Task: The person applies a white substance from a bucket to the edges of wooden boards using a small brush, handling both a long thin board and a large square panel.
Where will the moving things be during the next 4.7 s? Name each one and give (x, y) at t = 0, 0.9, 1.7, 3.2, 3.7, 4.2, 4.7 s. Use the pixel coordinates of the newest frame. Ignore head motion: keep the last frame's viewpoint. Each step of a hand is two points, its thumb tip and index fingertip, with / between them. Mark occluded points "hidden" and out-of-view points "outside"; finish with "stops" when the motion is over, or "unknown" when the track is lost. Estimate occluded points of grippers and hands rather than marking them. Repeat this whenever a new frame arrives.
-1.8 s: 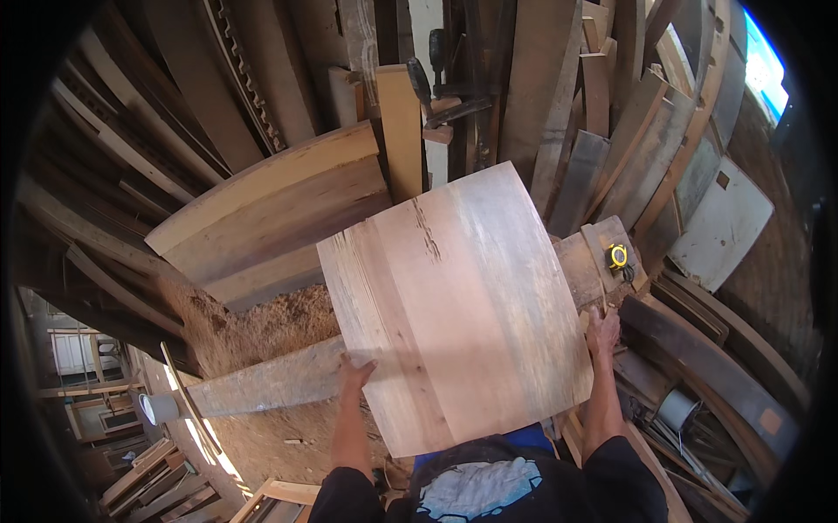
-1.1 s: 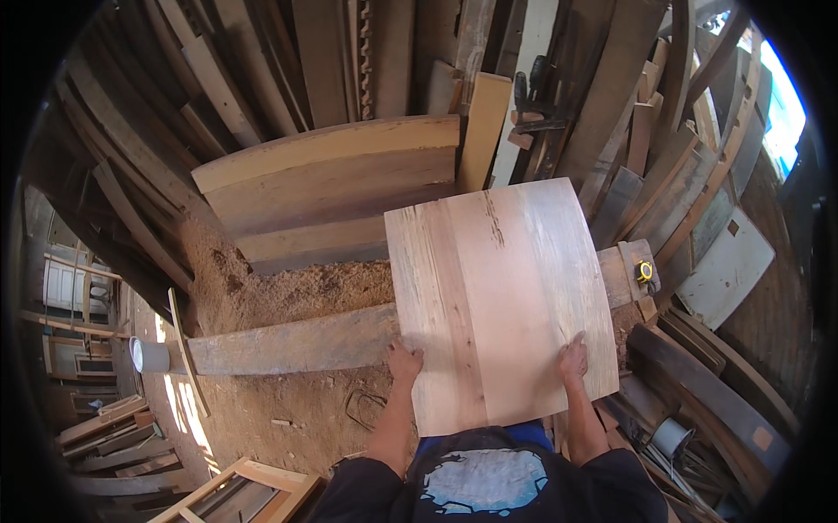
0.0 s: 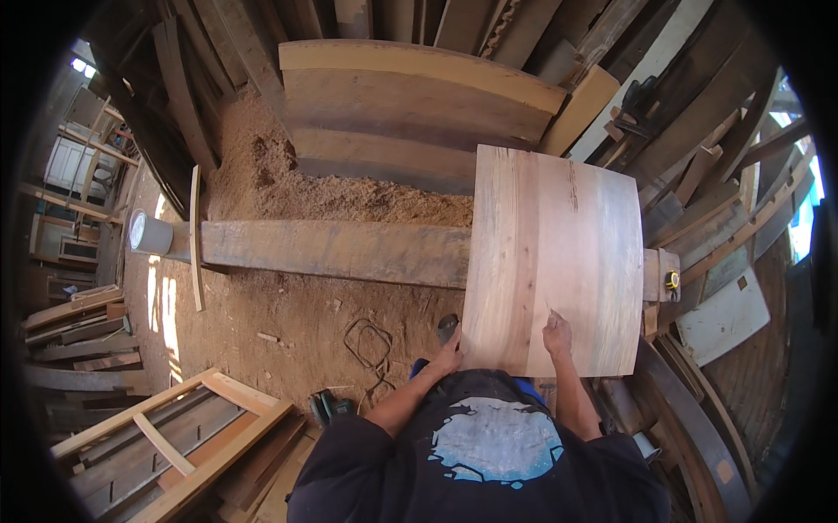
small wooden applicator stick: (551, 311) (483, 267) (326, 280) (271, 244) stops
left hand: (467, 356)/(457, 328) (451, 374)/(454, 371) (307, 368)/(310, 367) (217, 296)/(213, 294) (203, 282)/(214, 284) (201, 291)/(213, 294) (187, 285)/(196, 287)
right hand: (552, 316)/(557, 307) (493, 286)/(488, 284) (340, 290)/(341, 289) (277, 251)/(278, 254) stops

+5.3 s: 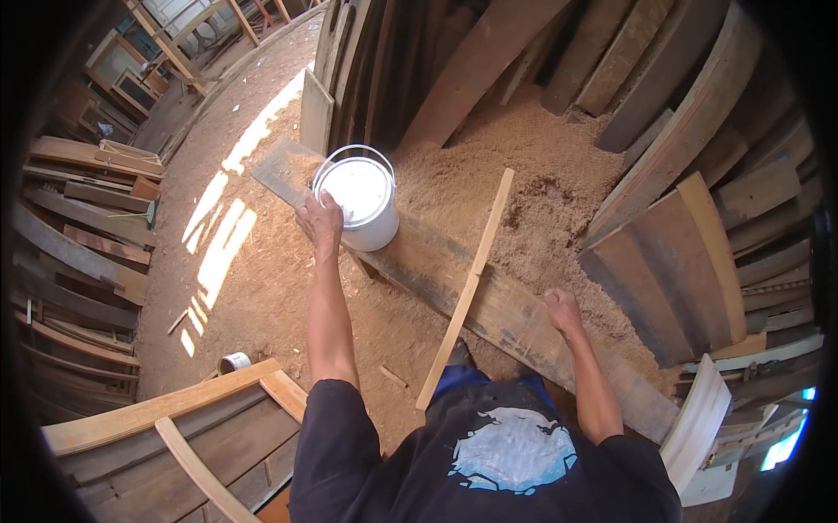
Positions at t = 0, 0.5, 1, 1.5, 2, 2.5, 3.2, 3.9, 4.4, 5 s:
long thin wooden strip: (469, 290) (469, 290) (469, 290) (469, 290) (469, 290) (469, 290) (469, 290) (469, 285) (481, 258) (481, 257)
small wooden applicator stick: hidden hidden (360, 126) (362, 161) (365, 195) (392, 174) (376, 195) (499, 194) (538, 198) (514, 193)
round white bucket lid: (354, 191) (345, 195) (340, 192) (425, 265) stops
left hand: (325, 191)/(311, 195) (326, 200)/(316, 202) (310, 209)/(315, 208) (400, 274)/(395, 278) (355, 242)/(334, 245) (357, 230)/(340, 229) (360, 239)/(347, 240) (445, 335)/(445, 340) (446, 331)/(448, 345) (442, 348)/(442, 362)
right hand: (547, 294)/(548, 300) (389, 174)/(388, 176) (365, 142)/(368, 151) (450, 223)/(453, 230) (383, 189)/(383, 182) (372, 203)/(376, 202) (388, 186)/(386, 186) (518, 205)/(510, 202) (550, 209)/(544, 207) (525, 199)/(522, 196)

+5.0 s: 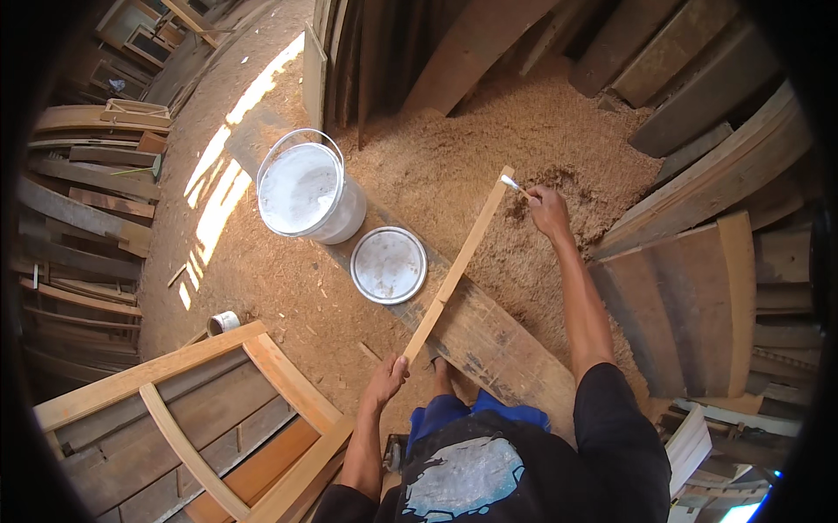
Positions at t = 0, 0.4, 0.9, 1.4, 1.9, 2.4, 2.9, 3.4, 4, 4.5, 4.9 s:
small wooden applicator stick: (519, 188) (513, 196) (523, 183) (524, 180) (522, 179) (518, 193) (516, 197) (503, 211) (511, 204) (492, 237) (495, 237)
right hand: (532, 197)/(529, 193) (528, 204)/(525, 200) (537, 194)/(533, 189) (537, 190)/(533, 187) (536, 187)/(532, 185) (532, 206)/(527, 204) (530, 208)/(527, 207) (522, 220)/(516, 219) (524, 215)/(520, 213) (509, 248)/(505, 243) (508, 247)/(504, 242)

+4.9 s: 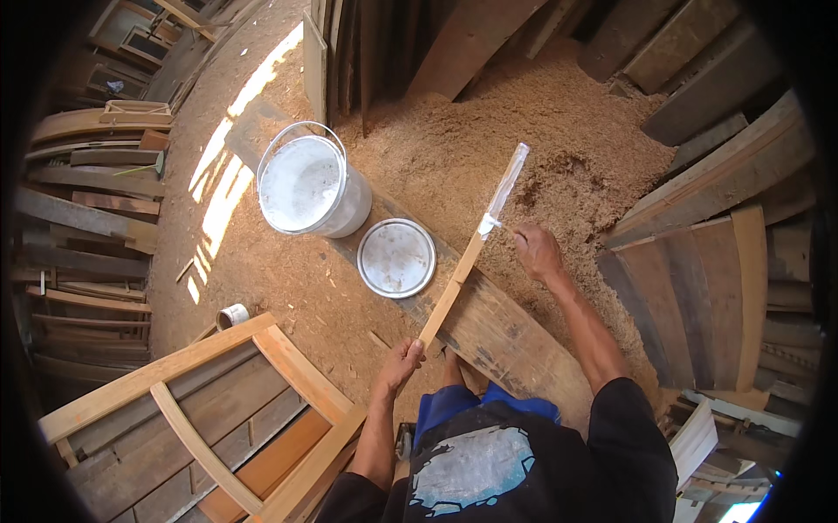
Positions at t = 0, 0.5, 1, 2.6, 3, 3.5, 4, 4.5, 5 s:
small wooden applicator stick: (504, 228) (493, 239) (492, 249) (482, 258) (473, 275) (472, 301) (464, 316) (472, 282) (479, 267)
right hand: (517, 238)/(513, 233) (510, 244)/(506, 240) (509, 254)/(505, 252) (503, 261)/(499, 259) (490, 293)/(486, 288) (496, 301)/(491, 294) (486, 316)/(484, 312) (487, 301)/(482, 293) (492, 280)/(489, 272)

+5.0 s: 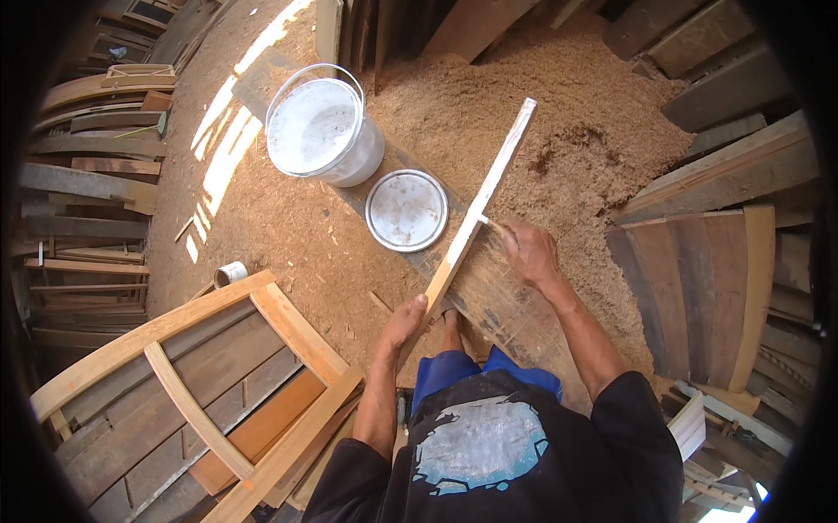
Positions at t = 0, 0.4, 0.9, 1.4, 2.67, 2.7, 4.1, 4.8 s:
long thin wooden strip: (479, 205) (488, 207) (489, 207) (488, 205) (488, 204) (488, 205) (455, 237) (481, 215)
small wooden applicator stick: (494, 225) (469, 280) (507, 219) (518, 181) (543, 133) (540, 138) (534, 232) (487, 242)
left hand: (422, 294)/(433, 310) (429, 299)/(431, 312) (428, 299)/(430, 313) (427, 299)/(430, 311) (427, 302)/(431, 314) (427, 302)/(431, 314) (415, 283)/(438, 309) (423, 292)/(420, 299)
right hand: (507, 239)/(503, 232) (489, 280)/(488, 279) (520, 228)/(521, 229) (530, 199)/(529, 200) (554, 146)/(554, 146) (553, 151)/(552, 151) (545, 256)/(543, 250) (502, 253)/(500, 246)

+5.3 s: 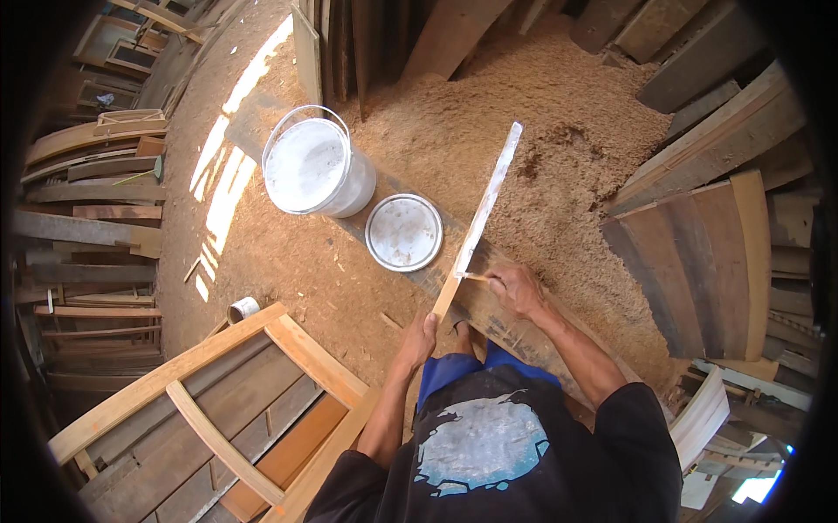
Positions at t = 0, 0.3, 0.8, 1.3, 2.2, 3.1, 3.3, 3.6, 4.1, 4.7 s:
small wooden applicator stick: (477, 277) (504, 187) (527, 134) (503, 217) (485, 249) (502, 221) (486, 246) (504, 216) (535, 128) (492, 237)
right hand: (495, 275)/(492, 272) (519, 196)/(518, 194) (538, 141)/(536, 144) (520, 217)/(521, 222) (503, 262)/(500, 258) (515, 231)/(516, 229) (503, 252)/(505, 252) (516, 225)/(518, 225) (544, 134)/(546, 136) (509, 230)/(510, 231)

